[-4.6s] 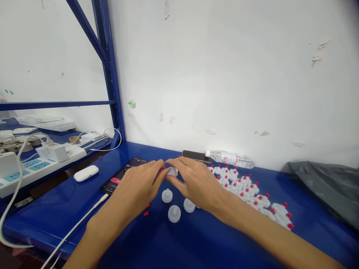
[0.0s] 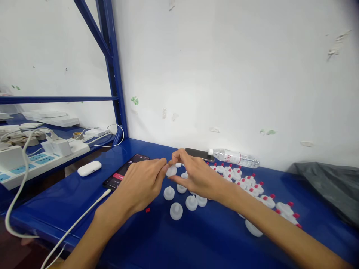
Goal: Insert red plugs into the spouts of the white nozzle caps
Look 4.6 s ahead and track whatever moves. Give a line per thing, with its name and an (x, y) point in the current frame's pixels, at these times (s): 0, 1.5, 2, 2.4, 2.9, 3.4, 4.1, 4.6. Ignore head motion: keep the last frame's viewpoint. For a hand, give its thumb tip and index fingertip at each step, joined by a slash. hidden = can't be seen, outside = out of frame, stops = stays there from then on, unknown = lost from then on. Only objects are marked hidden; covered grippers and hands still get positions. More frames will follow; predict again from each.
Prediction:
white nozzle cap: (172, 170) (170, 182) stops
white nozzle cap: (177, 163) (177, 163) (176, 166) (171, 168) (190, 151) (178, 172) stops
white nozzle cap: hidden hidden hidden hidden (179, 159) (177, 157) (176, 155) (165, 164)
left hand: (167, 166)/(163, 177) (152, 169)/(150, 179) (160, 159)/(159, 163) (165, 165)/(162, 174) (142, 152)/(131, 170) (149, 183)/(153, 185) (147, 167)/(151, 164) (160, 161)/(158, 171)
right hand: (172, 176)/(172, 167) (175, 172)/(171, 166) (171, 171)/(170, 165) (170, 173)/(171, 166) (187, 155)/(182, 144) (175, 158)/(177, 162) (173, 155)/(174, 151) (159, 167)/(154, 152)

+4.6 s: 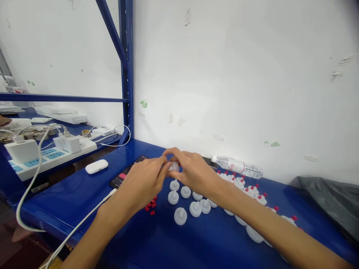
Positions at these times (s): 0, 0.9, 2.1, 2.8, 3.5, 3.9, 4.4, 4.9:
white nozzle cap: (173, 167) (183, 156) (177, 169) stops
white nozzle cap: hidden hidden (184, 161) (195, 150) (185, 168) stops
white nozzle cap: hidden hidden hidden (196, 173) (196, 173) (193, 164) (183, 170) (206, 154)
left hand: (169, 164)/(166, 174) (153, 171)/(151, 180) (160, 171)/(159, 180) (149, 150)/(139, 168) (153, 182)/(153, 191) (167, 165)/(167, 173) (179, 164)/(169, 184) (151, 161)/(147, 174)
right hand: (167, 170)/(164, 155) (179, 159)/(182, 156) (180, 163)/(180, 157) (188, 155)/(188, 149) (196, 169)/(198, 169) (191, 163)/(192, 162) (178, 182)/(176, 168) (203, 152)/(203, 152)

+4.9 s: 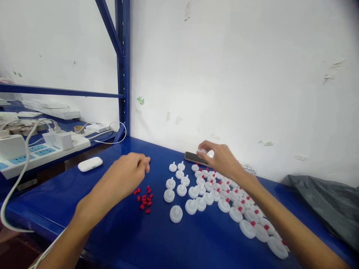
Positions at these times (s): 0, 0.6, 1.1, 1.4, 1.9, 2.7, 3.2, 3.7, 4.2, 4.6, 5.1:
white nozzle cap: (202, 152) (189, 176) stops
white nozzle cap: hidden hidden hidden (204, 172) (190, 173) (181, 174) (203, 147) (190, 168) (187, 170) stops
small red plug: hidden hidden hidden hidden hidden hidden (195, 163) hidden hidden hidden (194, 156)
left hand: (146, 159)/(143, 172) (147, 181)/(149, 189) (152, 168)/(152, 178) (155, 168)/(151, 181) (183, 170)/(175, 176) (182, 165)/(165, 182) (152, 160)/(149, 173) (146, 178)/(149, 182) (147, 180)/(148, 185) (152, 173)/(149, 180) (155, 168)/(153, 175)
right hand: (200, 151)/(199, 151) (201, 169)/(203, 172) (200, 167)/(201, 170) (200, 171)/(202, 173) (182, 178)/(184, 165) (183, 179)/(173, 170) (204, 150)/(201, 145) (187, 165)/(188, 165) (196, 158)/(197, 159) (196, 160)/(196, 162) (193, 157)/(193, 159)

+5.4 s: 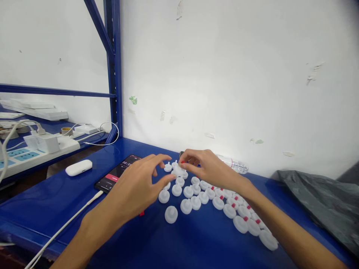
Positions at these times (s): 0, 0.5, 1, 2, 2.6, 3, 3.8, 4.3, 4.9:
white nozzle cap: (179, 170) (173, 162) (198, 145) (191, 168) stops
white nozzle cap: hidden hidden hidden hidden (200, 172) (192, 168) (198, 169) (199, 174) (199, 174)
left hand: (173, 173)/(171, 160) (171, 163)/(169, 165) (154, 151)/(141, 176) (141, 180)/(142, 185) (146, 174)/(144, 182) (178, 168)/(173, 173) (144, 173)/(147, 178) (145, 176)/(147, 181) (159, 169)/(160, 173)
right hand: (182, 165)/(180, 167) (171, 176)/(166, 151) (192, 152)/(189, 143) (182, 160)/(183, 162) (201, 168)/(203, 170) (187, 172)/(188, 161) (197, 165)/(198, 166) (199, 167)/(199, 167) (197, 165)/(195, 165)

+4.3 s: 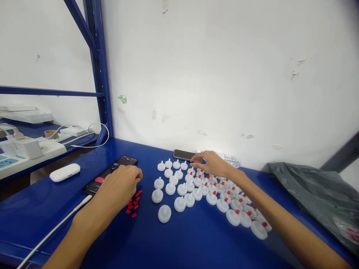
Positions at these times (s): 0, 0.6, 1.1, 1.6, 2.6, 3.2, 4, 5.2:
white nozzle cap: hidden (186, 165) (178, 178) (201, 153) (188, 178) stops
white nozzle cap: hidden hidden hidden hidden (198, 178) (184, 179) (204, 149) (197, 181)
small red plug: hidden (189, 159) (169, 175) hidden hidden hidden hidden hidden
left hand: (137, 176)/(140, 182) (150, 169)/(152, 173) (173, 176)/(165, 190) (133, 152)/(115, 171) (143, 176)/(143, 184) (178, 177)/(170, 194) (133, 149)/(122, 171) (149, 175)/(146, 185)
right hand: (192, 164)/(192, 165) (188, 163)/(187, 163) (173, 193)/(170, 178) (196, 156)/(193, 151) (199, 176)/(201, 175) (178, 195)/(174, 176) (198, 154)/(193, 149) (203, 173)/(205, 173)

